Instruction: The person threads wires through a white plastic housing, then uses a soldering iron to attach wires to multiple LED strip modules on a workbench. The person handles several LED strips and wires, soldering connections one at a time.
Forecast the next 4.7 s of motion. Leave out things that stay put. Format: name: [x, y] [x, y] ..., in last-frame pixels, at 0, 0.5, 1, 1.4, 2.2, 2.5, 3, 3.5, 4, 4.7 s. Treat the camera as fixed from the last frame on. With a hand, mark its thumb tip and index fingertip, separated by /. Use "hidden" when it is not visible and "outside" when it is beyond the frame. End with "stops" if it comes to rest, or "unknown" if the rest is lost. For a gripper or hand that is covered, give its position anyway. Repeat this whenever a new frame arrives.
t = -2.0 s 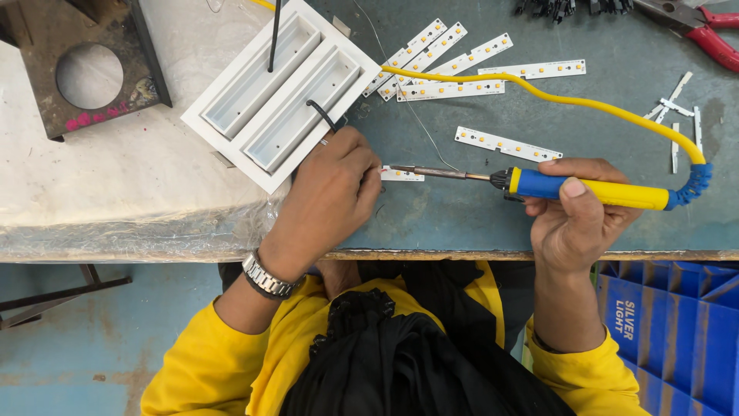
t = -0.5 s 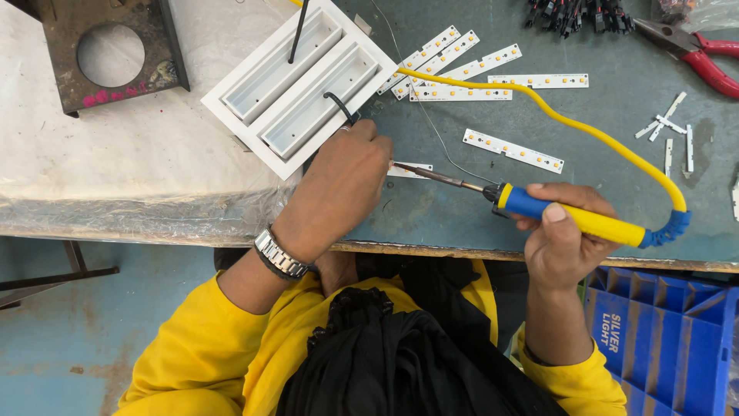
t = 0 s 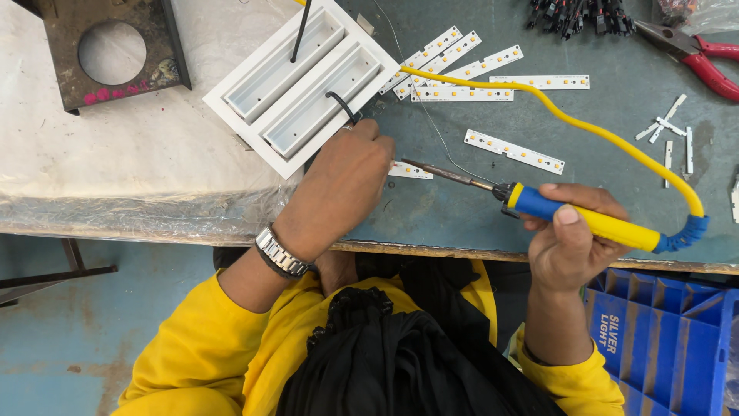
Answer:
yellow and blue soldering iron: [540, 205] [531, 207] [541, 205] [533, 208] [519, 222] [524, 222] [587, 171] [602, 124] [584, 158] [572, 181]
white LED strip: [398, 169] [399, 169] [399, 168] [399, 168] [401, 168] [399, 170] [416, 159] [415, 156] [409, 180] [392, 182]
black cable with red lead: [342, 103] [342, 102] [342, 101] [343, 102] [344, 101] [342, 103] [367, 91] [369, 84] [365, 103] [361, 136]
left hand: [376, 162]/[374, 164] [375, 161]/[374, 163] [375, 161]/[374, 163] [377, 162]/[375, 164] [378, 169]/[377, 165] [374, 170]/[375, 166] [394, 156]/[395, 157] [400, 162]/[395, 154] [413, 190]/[400, 164] [293, 62]/[271, 32]
right hand: [569, 210]/[563, 199] [557, 211]/[552, 203] [568, 211]/[564, 200] [559, 211]/[558, 202] [541, 229]/[539, 209] [546, 229]/[547, 213] [620, 186]/[594, 172] [648, 153]/[598, 142] [613, 170]/[609, 153] [602, 190]/[589, 174]

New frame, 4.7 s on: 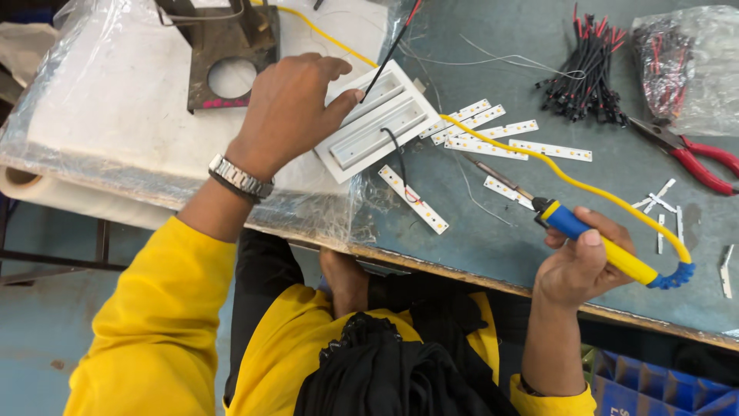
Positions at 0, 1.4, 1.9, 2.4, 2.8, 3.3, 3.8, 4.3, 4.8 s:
white LED strip: [413, 199] [422, 207] [432, 205] [431, 166] [382, 78] [401, 115] [387, 147] [377, 77] [366, 82]
black cable with red lead: [400, 156] [400, 156] [402, 138] [387, 129] [385, 127] [383, 124] [382, 122] [380, 117] [370, 119]
left hand: [356, 92]/[344, 70] [422, 217]/[430, 178] [434, 216]/[428, 195] [435, 184]/[424, 163] [394, 102]/[378, 74] [405, 139]/[400, 116] [387, 151]/[382, 138] [381, 88]/[370, 78] [376, 96]/[360, 89]
right hand: [595, 233]/[585, 221] [591, 223]/[586, 214] [594, 225]/[588, 215] [593, 227]/[587, 216] [593, 227]/[586, 215] [597, 229]/[592, 216] [599, 226]/[603, 214] [598, 229]/[597, 216] [583, 230]/[575, 219]

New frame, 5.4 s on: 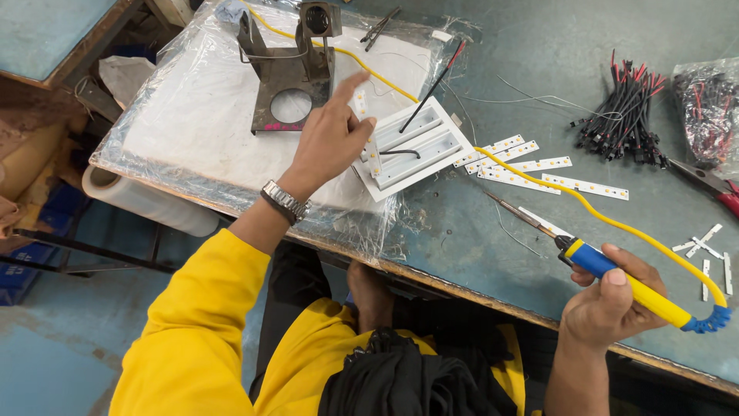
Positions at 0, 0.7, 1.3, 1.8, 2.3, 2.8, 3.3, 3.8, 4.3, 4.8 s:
yellow and blue soldering iron: [595, 261] [589, 254] [618, 260] [637, 245] [611, 211] [624, 246] [601, 261] [633, 245] [588, 208] [539, 220]
white plastic housing: [410, 148] [410, 148] [402, 154] [408, 148] [395, 166] [402, 178] [398, 184] [376, 176] stops
white LED strip: [368, 133] [379, 199] [379, 199] [309, 186] [281, 141] [313, 134] [376, 124] [437, 114] stops
white LED strip: [547, 225] [547, 225] [547, 225] [547, 225] [547, 225] [547, 225] [547, 225] [547, 225] [536, 230] [508, 240]
black cable with red lead: [398, 153] [392, 166] [386, 175] [355, 159] [350, 149] [371, 163] [399, 154] [386, 152] stops
black cable with red lead: [432, 90] [432, 90] [428, 97] [430, 127] [432, 154] [452, 162] [433, 206] [423, 213] [411, 222] [406, 220]
left hand: [372, 125]/[371, 87] [422, 88]/[417, 65] [459, 211]/[456, 167] [428, 179]/[439, 160] [365, 201]/[390, 191] [383, 196]/[345, 155] [380, 166]/[379, 142] [408, 220]/[408, 186] [435, 257]/[454, 233] [442, 258]/[449, 244]
right hand: [618, 272]/[607, 258] [617, 266]/[604, 250] [651, 278]/[628, 254] [666, 261]/[637, 241] [646, 238]/[625, 224] [655, 269]/[631, 248] [629, 278]/[609, 257] [667, 276]/[651, 247] [563, 240]/[568, 227] [519, 252]/[521, 234]

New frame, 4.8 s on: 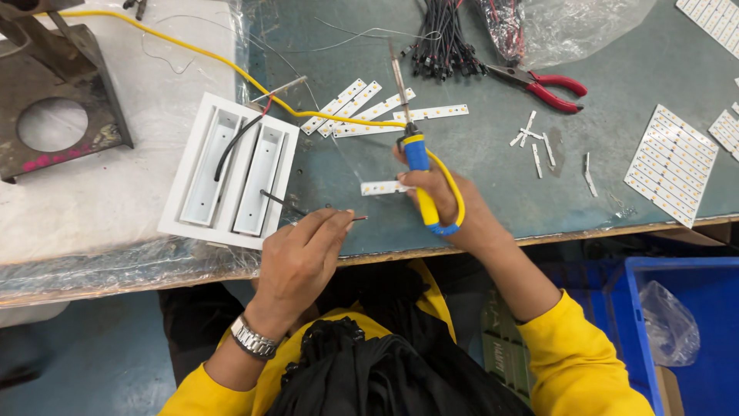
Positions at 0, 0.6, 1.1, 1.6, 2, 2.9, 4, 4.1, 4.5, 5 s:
yellow and blue soldering iron: [417, 157] [449, 164] [512, 191] [501, 199] [495, 197] [505, 206] [495, 210] [495, 209] [504, 199] [515, 161]
white LED strip: [398, 186] [378, 203] [386, 198] stops
black cable with red lead: [294, 208] [298, 214] [284, 225] [294, 222] [295, 221] [299, 221] [296, 222] [296, 222] [297, 224] [318, 188]
left hand: [346, 229]/[347, 214] [350, 236]/[347, 227] [332, 252]/[325, 248] [342, 252]/[335, 249] [341, 251]/[334, 248] [344, 249]/[336, 245] [341, 248]/[333, 246] [341, 248]/[332, 246] [343, 249]/[339, 244] [368, 210]/[364, 205]
right hand: [411, 192]/[407, 177] [442, 206]/[446, 177] [580, 191]/[527, 184] [542, 188]/[523, 190] [535, 185]/[519, 185] [548, 205]/[524, 202] [540, 213]/[514, 206] [539, 212]/[514, 205] [549, 196]/[523, 193] [560, 150]/[530, 163]

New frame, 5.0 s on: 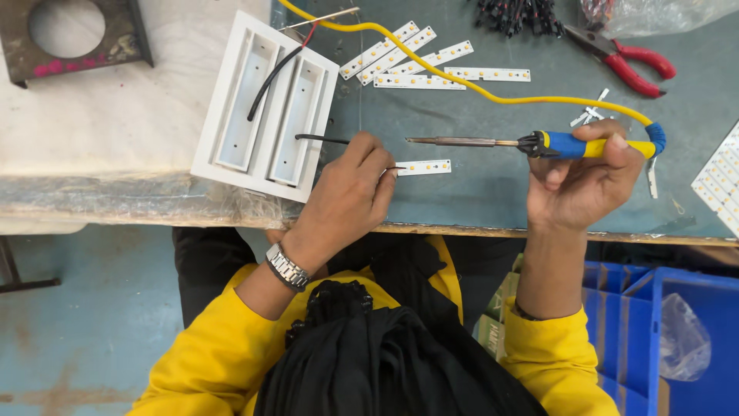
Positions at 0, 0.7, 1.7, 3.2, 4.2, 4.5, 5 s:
yellow and blue soldering iron: [566, 144] [572, 152] [596, 150] [567, 179] [541, 182] [540, 184] [536, 194]
left hand: [392, 174]/[388, 168] [385, 174]/[382, 166] [393, 161]/[398, 157] [399, 170]/[390, 165] [402, 170]/[390, 166] unknown
right hand: [623, 139]/[584, 149] [626, 149]/[593, 161] [646, 149]/[615, 155] [627, 182]/[603, 184] [596, 183]/[578, 178] [591, 187]/[573, 184] [585, 204]/[574, 196]

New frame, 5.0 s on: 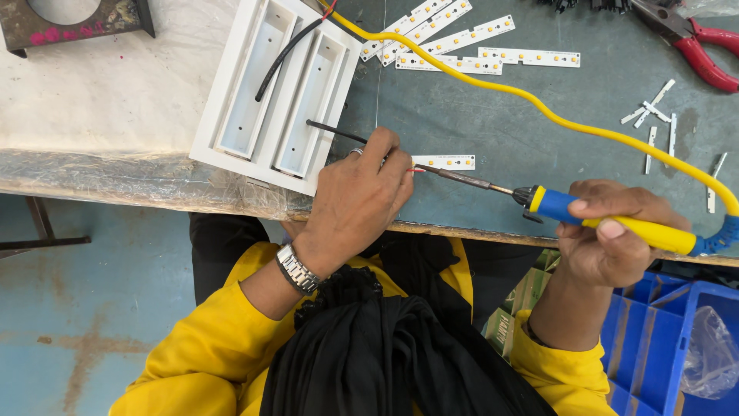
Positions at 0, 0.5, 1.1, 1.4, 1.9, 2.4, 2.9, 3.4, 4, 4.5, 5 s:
yellow and blue soldering iron: [561, 207] [569, 204] [558, 213] [554, 218] [565, 209] [558, 213] [559, 212] [572, 210] [559, 216] [543, 239] [545, 235]
right hand: [618, 226]/[606, 214] [626, 222]/[619, 208] [619, 235]/[604, 222] [613, 243]/[595, 226] [626, 230]/[627, 214] [621, 237]/[602, 219] [624, 238]/[605, 224] [633, 233]/[622, 222] [617, 242]/[605, 227] [585, 271]/[569, 251] [591, 269]/[574, 250]

